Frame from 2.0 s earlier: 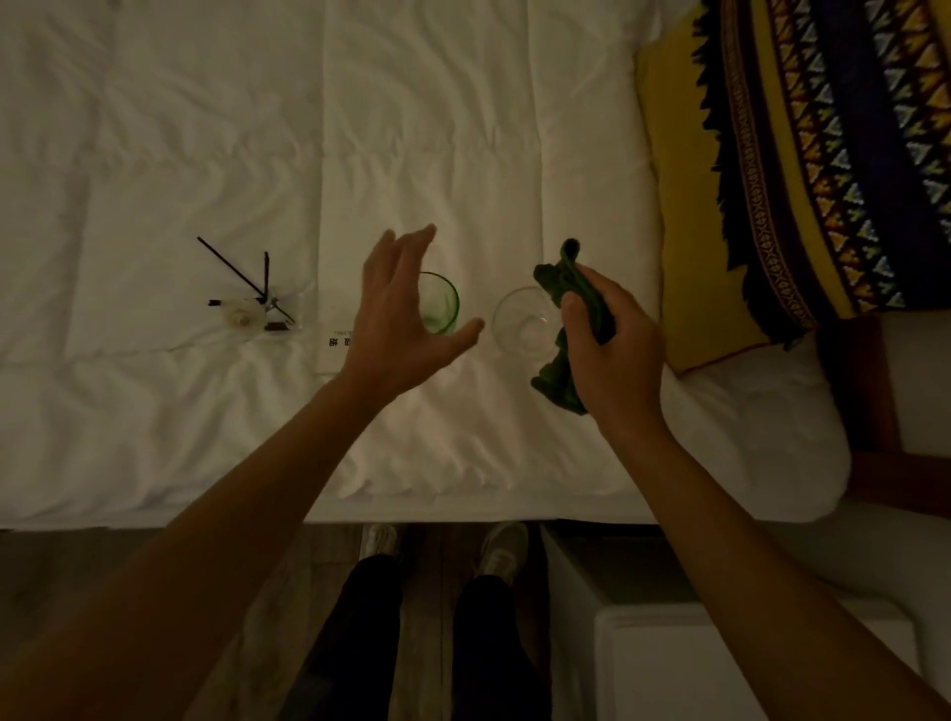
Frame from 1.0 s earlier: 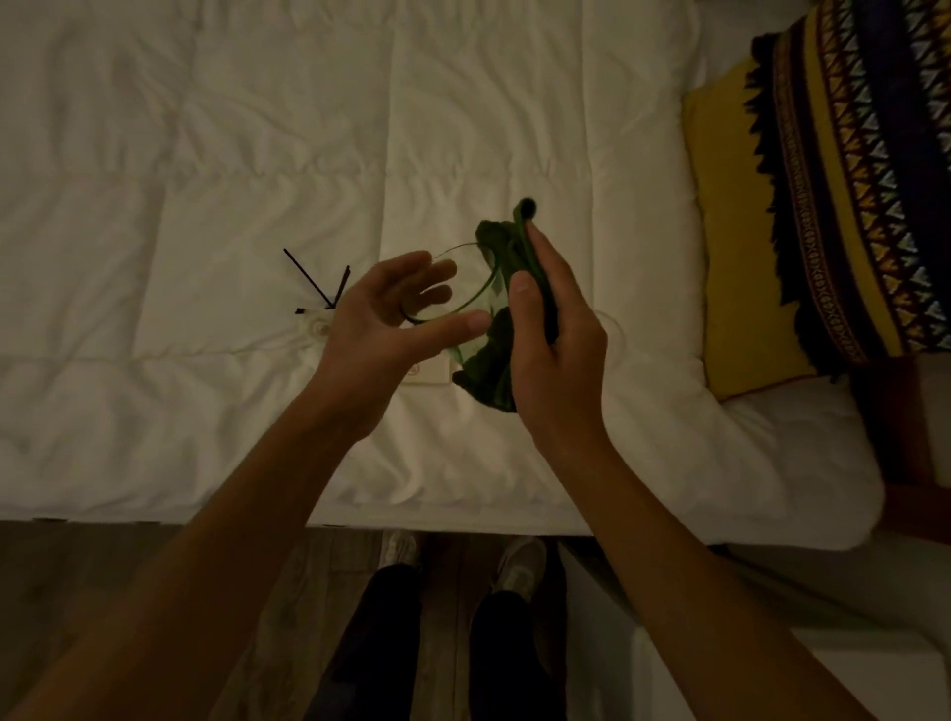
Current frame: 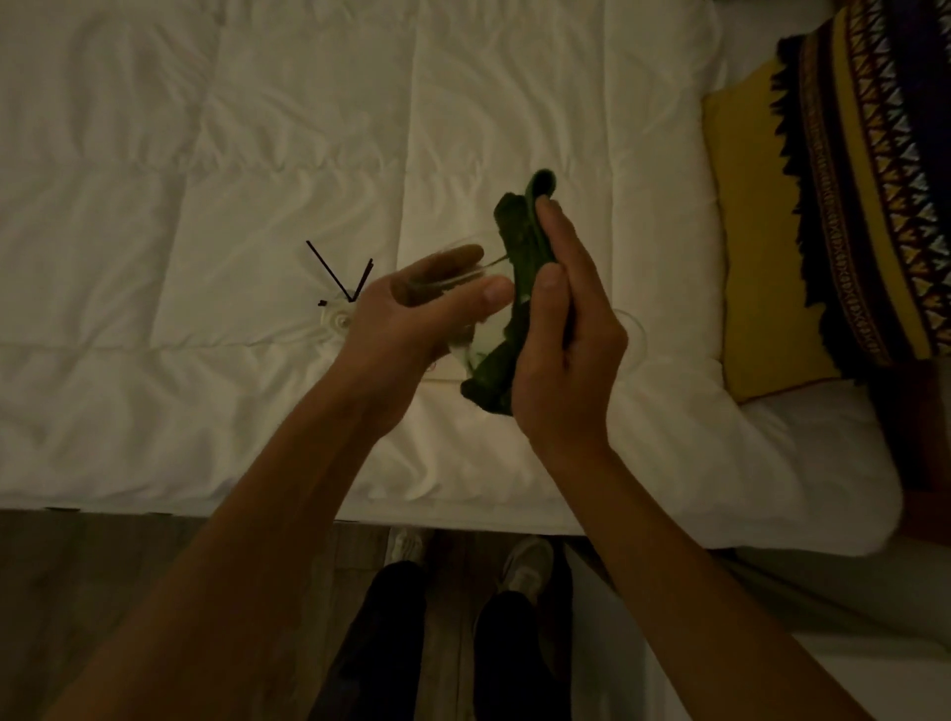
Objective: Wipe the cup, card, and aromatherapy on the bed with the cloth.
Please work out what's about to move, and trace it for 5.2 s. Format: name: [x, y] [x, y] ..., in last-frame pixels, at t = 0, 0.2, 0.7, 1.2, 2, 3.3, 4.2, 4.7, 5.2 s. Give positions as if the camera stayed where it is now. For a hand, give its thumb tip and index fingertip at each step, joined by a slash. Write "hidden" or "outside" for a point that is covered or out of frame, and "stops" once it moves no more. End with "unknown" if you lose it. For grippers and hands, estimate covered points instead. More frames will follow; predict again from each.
dark green cloth: [517, 290] [549, 277] [569, 270] [572, 260] [593, 286] [595, 298] [547, 342] [553, 293] [617, 374]
green drinking glass: [473, 309] [499, 290] [512, 284] [526, 281] [554, 295] [577, 299] [506, 277] [509, 277] [506, 292]
left hand: [508, 294]/[482, 257] [514, 267]/[485, 256] [515, 238]/[513, 258] [574, 275]/[551, 267] [569, 289]/[548, 257] [594, 356]/[554, 255] [501, 289]/[447, 248] [471, 251]/[472, 259] [540, 328]/[479, 259]
right hand: [553, 270]/[550, 211] [583, 263]/[591, 205] [569, 279]/[600, 212] [580, 291]/[603, 221] [592, 309]/[623, 238] [620, 286]/[603, 234] [545, 344]/[557, 286] [553, 336]/[581, 256] [627, 382]/[658, 336]

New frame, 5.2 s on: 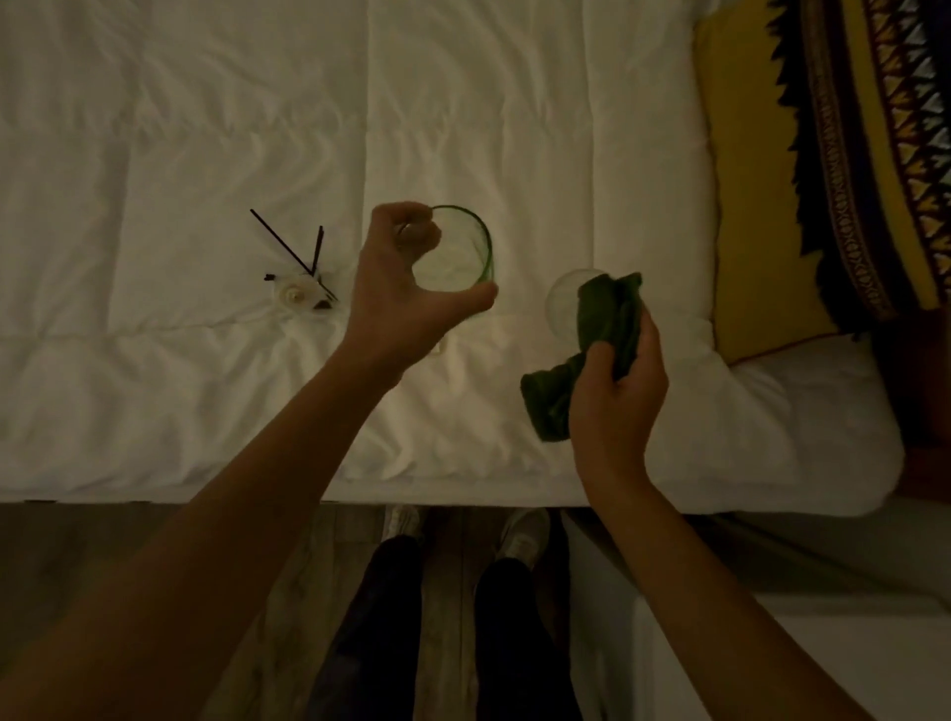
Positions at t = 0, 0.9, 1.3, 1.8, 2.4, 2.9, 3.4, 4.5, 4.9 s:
dark green cloth: [591, 339] [632, 305] [605, 287] [526, 295] [440, 319] [424, 314] [438, 263] [453, 316] [437, 327]
green drinking glass: [447, 253] [521, 302] [497, 290] stops
white no-smoking card: [422, 334] [422, 334] [422, 334] [371, 352] [167, 323] [133, 335] [250, 350] [338, 323] [331, 383]
left hand: [499, 293]/[433, 218] [549, 343]/[499, 244] [454, 357]/[415, 269] [396, 374]/[376, 321] [379, 299]/[410, 289] [382, 338]/[380, 281] [431, 348]/[449, 310] [416, 328]/[422, 284] [418, 310]/[455, 319]
right hand: [602, 348]/[635, 295] [646, 306]/[679, 250] [619, 287]/[650, 225] [538, 292]/[560, 230] [436, 348]/[452, 260] [437, 330]/[432, 240] [443, 278]/[441, 188] [457, 285]/[426, 259] [443, 313]/[422, 295]

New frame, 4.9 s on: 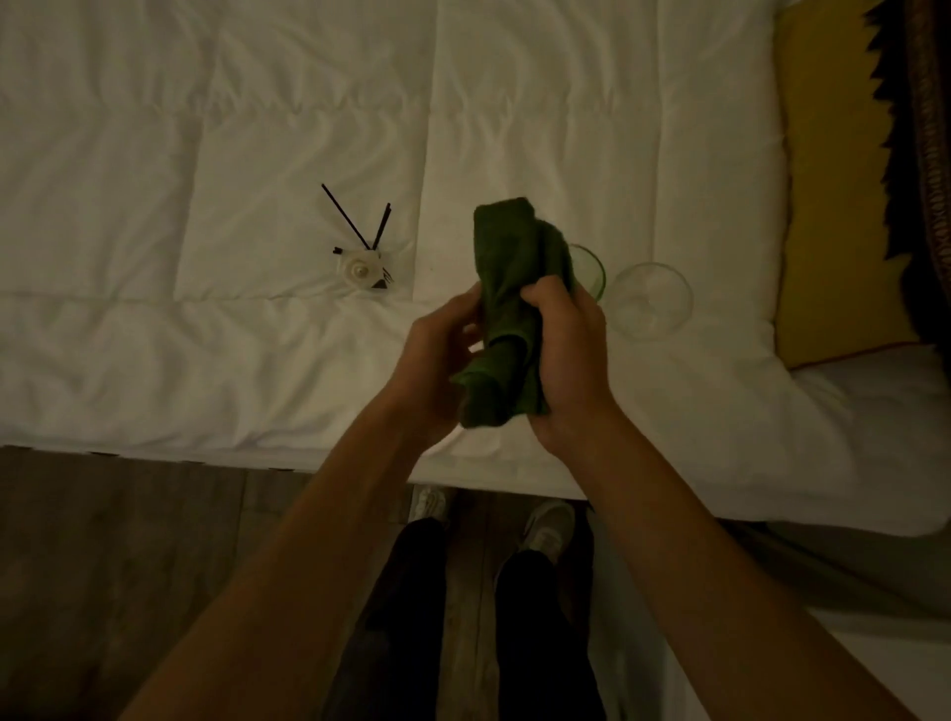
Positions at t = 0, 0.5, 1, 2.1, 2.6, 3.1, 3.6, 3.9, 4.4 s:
dark green cloth: [508, 309] [551, 372] [573, 379] [478, 320] [519, 265] [510, 286] [520, 304] [522, 292] [553, 261]
white no-smoking card: [475, 342] [511, 376] [517, 358] [458, 269] [486, 297] [466, 311] [439, 271] [468, 262] [465, 289]
left hand: [489, 292]/[521, 303] [531, 395]/[499, 339] [540, 374]/[494, 323] [451, 246]/[506, 261] [496, 298]/[484, 249] [468, 304]/[452, 260] [436, 251]/[420, 240] [463, 247]/[456, 266] [481, 278]/[432, 257]
right hand: [514, 296]/[497, 276] [561, 369]/[550, 357] [583, 374]/[567, 347] [490, 328]/[509, 260] [521, 237]/[523, 190] [521, 291]/[507, 227] [542, 311]/[523, 250] [535, 291]/[565, 227] [573, 229]/[578, 185]

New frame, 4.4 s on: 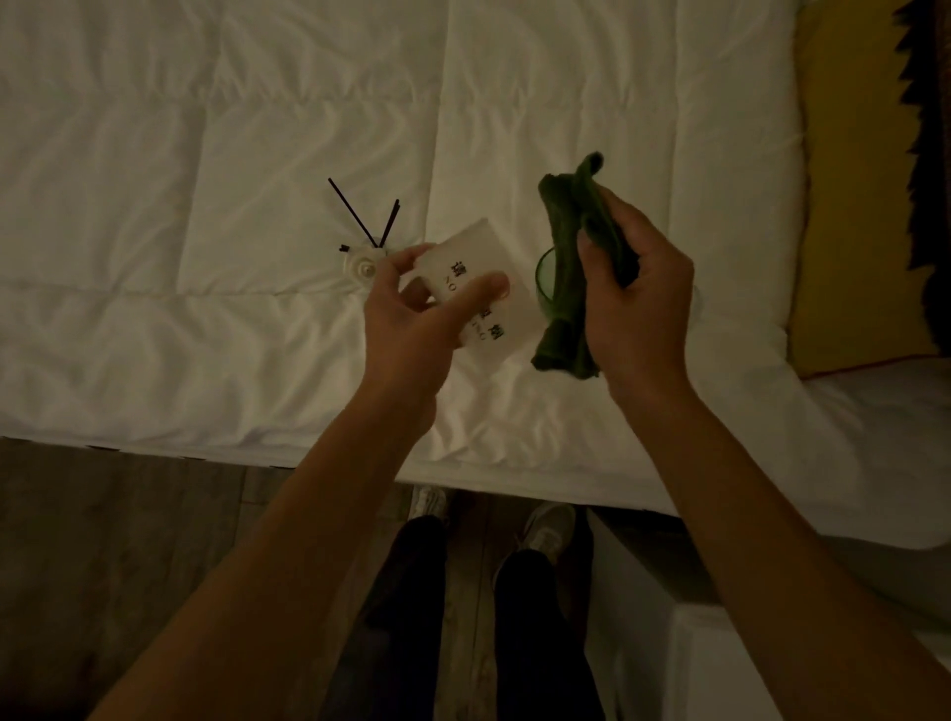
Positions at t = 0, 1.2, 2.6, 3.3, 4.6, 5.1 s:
dark green cloth: [569, 265] [505, 313] [596, 312] [578, 318] [525, 320] [490, 317]
white no-smoking card: [478, 293] [451, 304] [488, 298] [486, 307] stops
left hand: [495, 281]/[443, 257] [449, 282]/[437, 271] [476, 301]/[467, 294] [481, 319]/[482, 264] [391, 293]/[331, 275] [369, 257]/[370, 238]
right hand: [591, 233]/[598, 187] [526, 246]/[512, 246] [597, 279]/[623, 241] [580, 281]/[604, 243] [521, 277]/[539, 242] [488, 266]/[502, 249]

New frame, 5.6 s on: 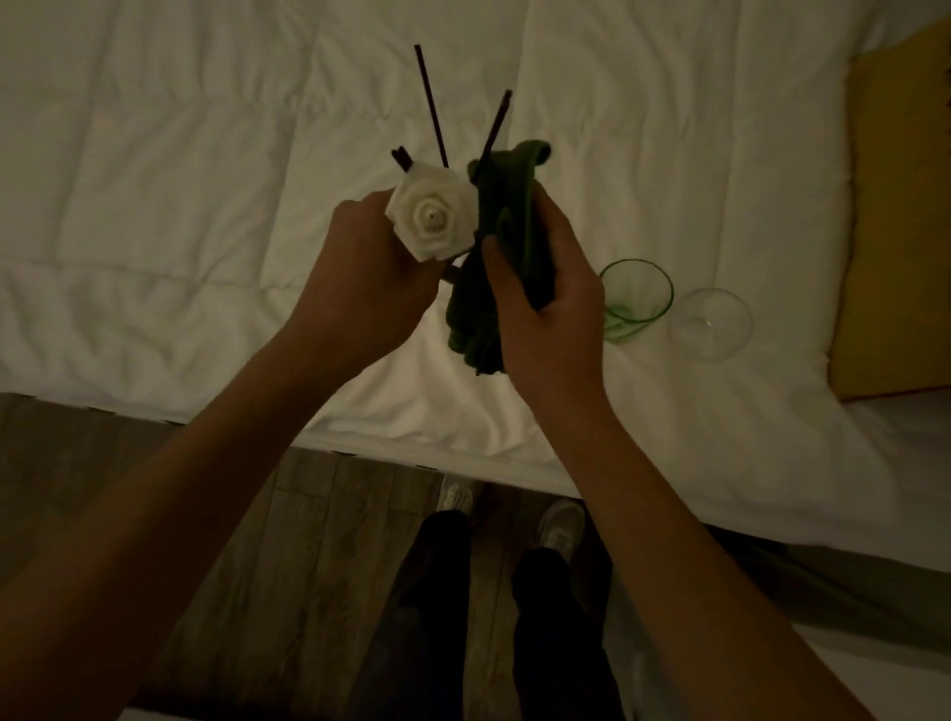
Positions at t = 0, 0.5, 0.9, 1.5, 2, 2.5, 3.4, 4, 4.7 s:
dark green cloth: [502, 245] [549, 280] [544, 307] [531, 291] [555, 315] [530, 298] [505, 311] [481, 270] [494, 331]
reed diffuser with white rose: [450, 245] [513, 270] [507, 281] [497, 269] [496, 298] [489, 268] [466, 259] [446, 252] [486, 243]
left hand: [440, 235]/[438, 217] [530, 290]/[518, 213] [520, 283]/[503, 245] [524, 275]/[501, 250] [508, 301]/[515, 267] [511, 268]/[495, 229] [472, 259]/[458, 233] [461, 252]/[457, 234] [470, 248]/[456, 215]
right hand: [499, 248]/[533, 195] [563, 219]/[561, 194] [547, 246]/[537, 221] [558, 229]/[559, 209] [521, 241]/[511, 248] [540, 239]/[538, 231] [525, 237]/[486, 258] [487, 285]/[486, 218] [504, 291]/[496, 244]

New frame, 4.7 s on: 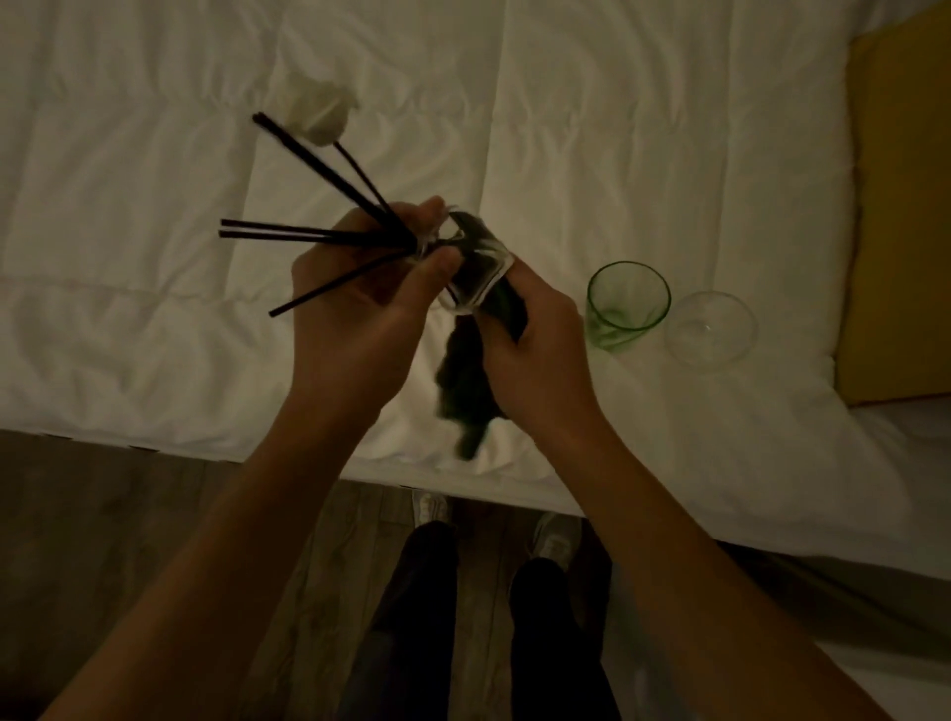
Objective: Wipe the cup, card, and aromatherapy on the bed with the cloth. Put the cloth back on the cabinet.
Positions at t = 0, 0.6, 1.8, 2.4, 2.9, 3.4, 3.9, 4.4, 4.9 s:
dark green cloth: [475, 349] [541, 311] [564, 288] [421, 289] hidden hidden hidden hidden hidden
reed diffuser with white rose: [458, 257] [467, 265] [466, 293] [362, 338] hidden hidden hidden hidden hidden
left hand: [442, 261]/[425, 223] [457, 261]/[442, 230] [465, 312]/[472, 271] [362, 276]/[405, 301] unknown
right hand: [485, 305]/[474, 253] [541, 293]/[573, 221] [568, 259]/[574, 229] [417, 194]/[378, 211] unknown

